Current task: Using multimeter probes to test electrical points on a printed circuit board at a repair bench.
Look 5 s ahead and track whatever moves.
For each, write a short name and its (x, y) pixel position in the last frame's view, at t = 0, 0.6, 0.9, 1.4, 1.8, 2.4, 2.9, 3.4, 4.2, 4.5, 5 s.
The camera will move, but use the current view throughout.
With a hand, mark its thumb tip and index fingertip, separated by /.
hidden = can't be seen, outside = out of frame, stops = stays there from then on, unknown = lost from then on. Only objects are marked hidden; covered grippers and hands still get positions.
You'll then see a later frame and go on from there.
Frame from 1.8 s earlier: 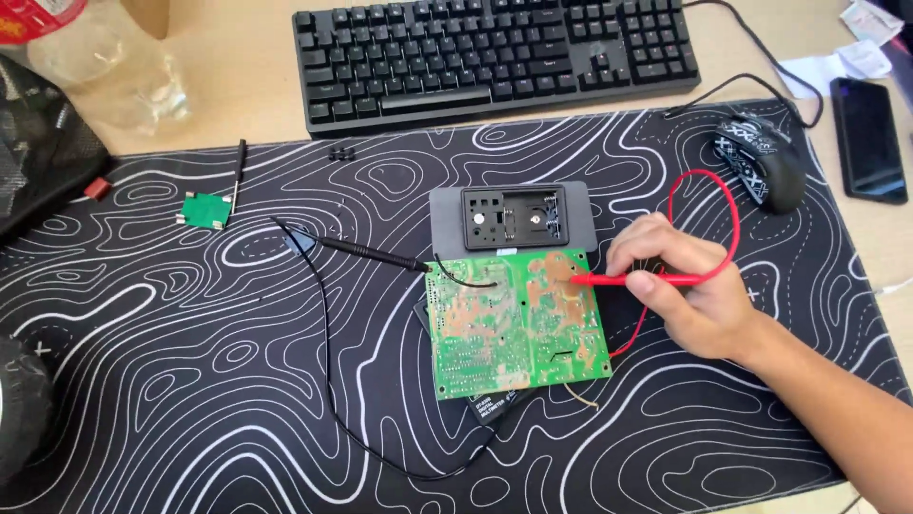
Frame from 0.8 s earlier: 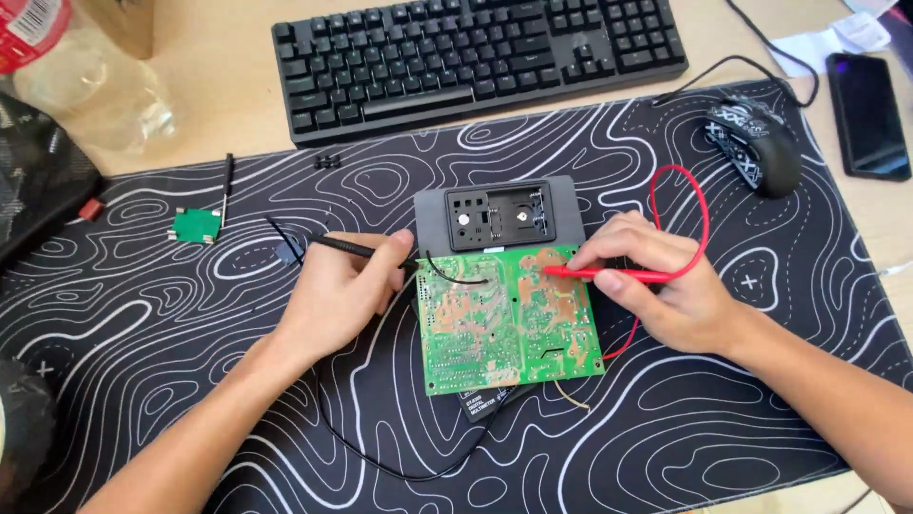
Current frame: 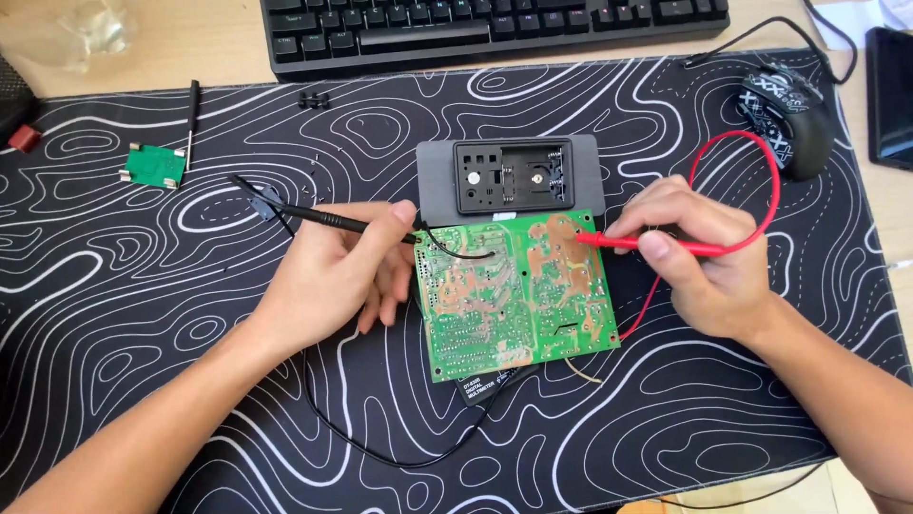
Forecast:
red multimeter probe: (639, 244) (633, 241) (631, 239) (615, 248) (608, 258) (611, 247) (616, 247) (619, 247) (607, 253) (615, 250) (611, 257)
black multimeter probe: (349, 224) (352, 240) stops
right hand: (644, 238)/(614, 236) (639, 240)/(610, 233) (638, 235)/(611, 231) (620, 253)/(592, 236) (611, 261)/(584, 241) (615, 252)/(589, 234) (619, 246)/(594, 233) (623, 244)/(598, 234) (612, 258)/(587, 240) (619, 250)/(590, 239) (610, 259)/(586, 244)

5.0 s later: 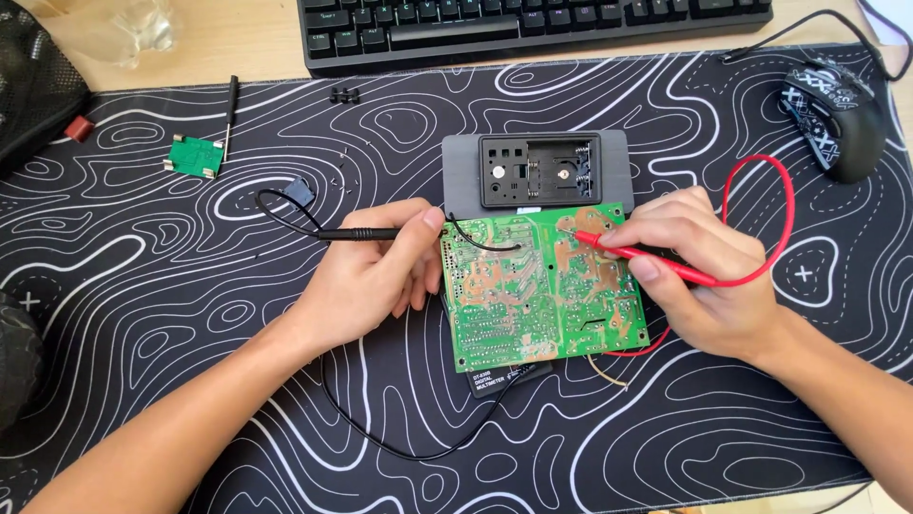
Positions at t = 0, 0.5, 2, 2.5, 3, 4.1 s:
left hand: (439, 214)/(433, 271) (438, 214)/(435, 271) (423, 224)/(418, 276) (435, 221)/(414, 268) (431, 214)/(416, 275) (433, 216)/(425, 272)
right hand: (638, 259)/(613, 243) (645, 246)/(620, 232) (658, 256)/(633, 239) (639, 258)/(617, 238) (649, 254)/(624, 236) (636, 262)/(612, 242)

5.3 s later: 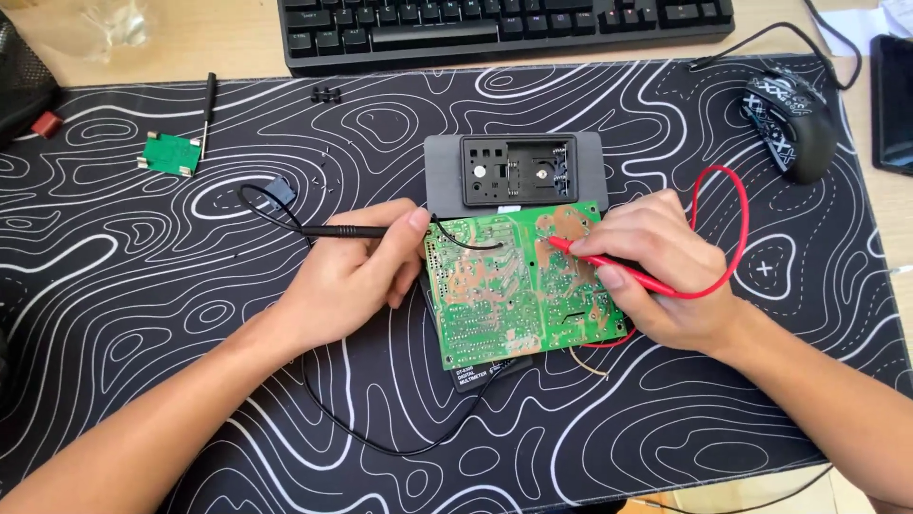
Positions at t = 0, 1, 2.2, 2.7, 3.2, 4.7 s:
red multimeter probe: (605, 264) (620, 257) (616, 249) (617, 257) (611, 250) (610, 246)
right hand: (605, 264)/(583, 249) (621, 256)/(596, 244) (617, 252)/(596, 235) (620, 258)/(595, 244) (612, 254)/(591, 236) (610, 250)/(592, 233)

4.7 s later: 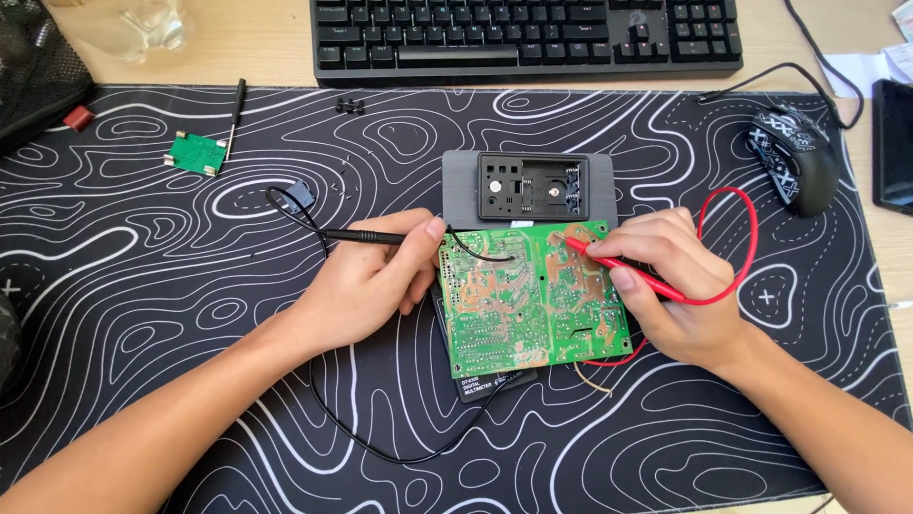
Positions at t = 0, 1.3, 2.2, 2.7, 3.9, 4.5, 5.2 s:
red multimeter probe: (618, 266) (625, 271) (621, 260) (636, 272) (628, 285) stops
black multimeter probe: (382, 237) (384, 237) (389, 226) (387, 225) (386, 262) stops
large green circuit board: (534, 298) (534, 298) (534, 298) (534, 298) (536, 319) stops
left hand: (437, 224)/(427, 276) (437, 224)/(429, 275) (436, 219)/(431, 281) (441, 215)/(432, 282) (441, 245)/(436, 300) (442, 245)/(430, 300) (444, 246)/(427, 299)
right hand: (618, 269)/(600, 252) (627, 274)/(604, 260) (611, 267)/(598, 247) (624, 271)/(608, 252) (613, 289)/(606, 271) (611, 288)/(600, 267) (616, 286)/(609, 266)

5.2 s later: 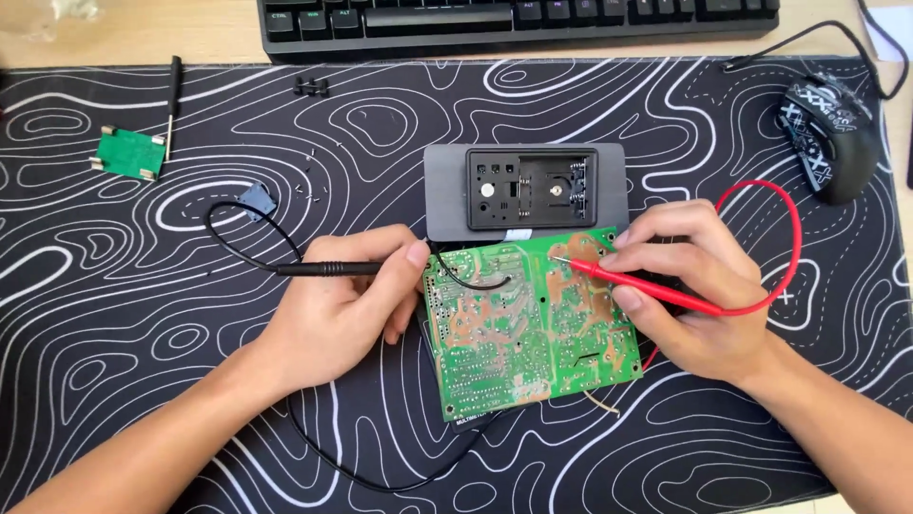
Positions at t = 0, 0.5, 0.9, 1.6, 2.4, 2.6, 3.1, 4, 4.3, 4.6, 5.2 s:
red multimeter probe: (632, 284) (630, 285) (635, 275) (639, 279) (645, 269) (636, 271) (636, 277) (645, 277) stops
black multimeter probe: (347, 268) (349, 267) (354, 263) (341, 266) (351, 260) (350, 260) (353, 260) (351, 261) (351, 258) (352, 256) (356, 249)
left hand: (423, 246)/(406, 306) (420, 246)/(405, 308) (422, 245)/(407, 307) (422, 248)/(407, 310) (423, 244)/(408, 307) (423, 244)/(408, 306) (424, 245)/(409, 307) (423, 247)/(408, 309) (423, 243)/(407, 305) (423, 240)/(412, 303) (423, 239)/(422, 291)

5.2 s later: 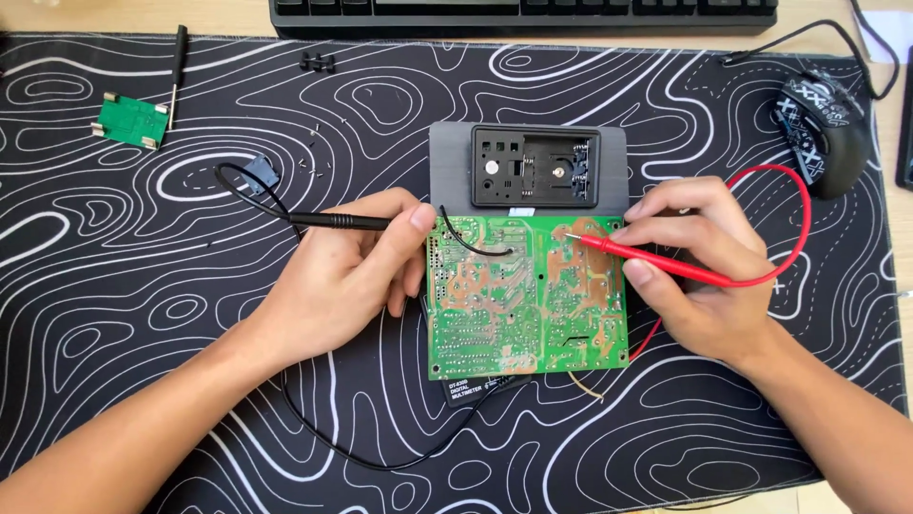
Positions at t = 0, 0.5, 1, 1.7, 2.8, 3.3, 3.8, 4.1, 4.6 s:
left hand: (426, 212)/(422, 266) (427, 214)/(422, 268) (428, 216)/(422, 269) (427, 216)/(421, 269) (462, 320)/(350, 349) unknown

